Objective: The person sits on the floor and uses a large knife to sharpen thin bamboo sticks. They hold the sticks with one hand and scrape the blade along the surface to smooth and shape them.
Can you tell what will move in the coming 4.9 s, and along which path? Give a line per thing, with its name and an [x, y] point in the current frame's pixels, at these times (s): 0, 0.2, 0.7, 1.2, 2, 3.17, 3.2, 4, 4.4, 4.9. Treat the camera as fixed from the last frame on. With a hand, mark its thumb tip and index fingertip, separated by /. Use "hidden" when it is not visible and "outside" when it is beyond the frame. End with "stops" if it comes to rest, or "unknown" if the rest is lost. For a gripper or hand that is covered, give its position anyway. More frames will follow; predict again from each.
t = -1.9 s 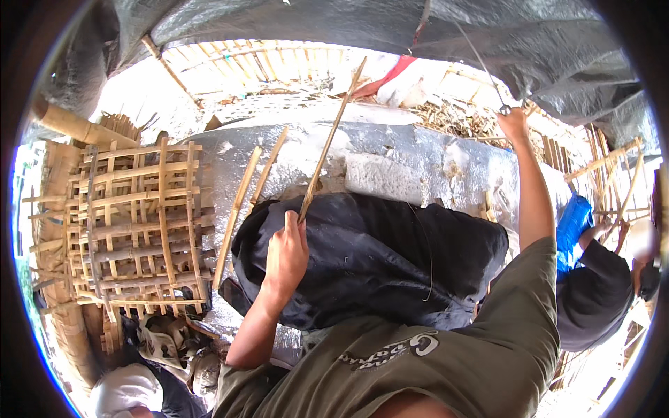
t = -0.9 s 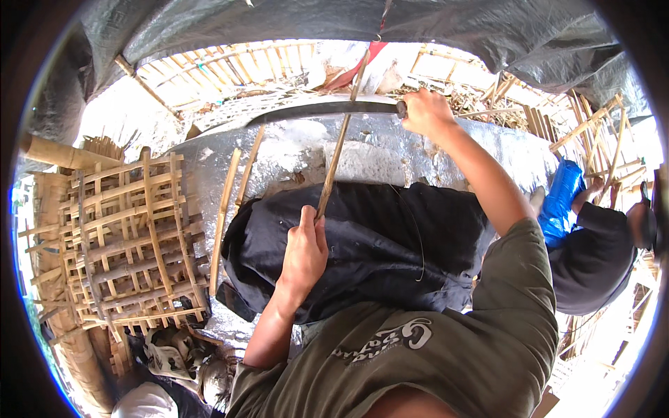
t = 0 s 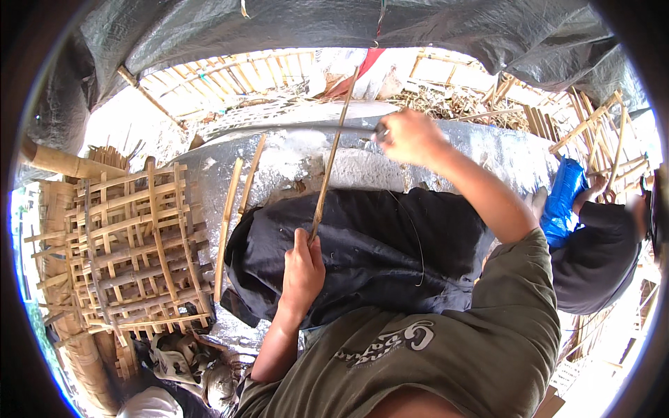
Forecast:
large knife: [319, 127] [300, 193] [329, 167] [432, 75] [375, 96] [338, 195] [338, 195] [345, 166] [350, 154] [344, 160]
thin bamboo stick: [330, 165] [339, 163] [346, 176] [328, 163] [323, 187] [359, 211] [359, 211] [355, 197] [339, 194] [346, 196]
left hand: [316, 239]/[310, 239] [323, 231]/[317, 235] [330, 235]/[327, 239] [318, 241]/[315, 250] [319, 233]/[332, 246] [353, 220]/[362, 233] [352, 220]/[361, 234] [348, 218]/[351, 231] [335, 224]/[340, 241] [338, 233]/[346, 251]
right hand: [386, 143]/[388, 136] [370, 188]/[373, 180] [399, 160]/[401, 153] [461, 107]/[469, 102] [402, 156]/[414, 160] [389, 203]/[392, 196] [389, 203]/[392, 196] [405, 179]/[407, 171] [410, 164]/[412, 155] [414, 168]/[413, 160]

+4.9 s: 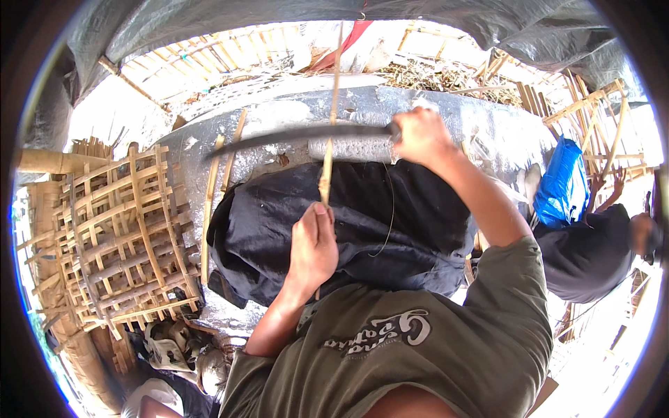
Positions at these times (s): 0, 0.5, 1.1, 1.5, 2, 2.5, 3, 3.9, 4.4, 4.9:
large knife: [326, 131] [352, 91] [340, 90] [376, 62] [333, 110] [360, 96] [460, 105] [442, 113] [399, 142] [412, 162]
thin bamboo stick: [327, 167] [328, 158] [334, 164] [357, 180] [359, 180] [358, 174] [340, 176] [279, 144] [265, 144] [270, 152]
left hand: [320, 206]/[329, 226] [316, 208]/[323, 227] [322, 219]/[325, 233] [330, 234]/[331, 246] [330, 236]/[335, 254] [327, 241]/[331, 259] [323, 223]/[335, 240] [315, 178]/[324, 174] [331, 186]/[340, 187] [348, 201]/[356, 199]
right hand: [400, 137]/[399, 130] [418, 122]/[417, 116] [412, 117]/[407, 109] [430, 100]/[432, 95] [416, 134]/[415, 126] [432, 124]/[430, 115] [473, 127]/[481, 125] [416, 172]/[404, 175] [394, 202]/[369, 208] [408, 227]/[382, 223]

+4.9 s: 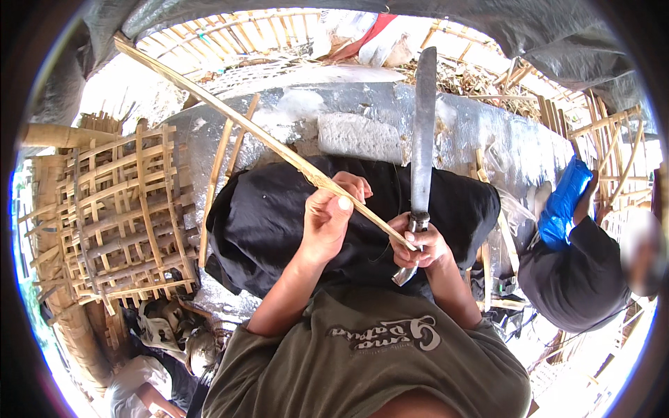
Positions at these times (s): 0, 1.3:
thin bamboo stick: [274, 145] [305, 236]
left hand: [350, 205]/[359, 202] [274, 241]/[255, 247]

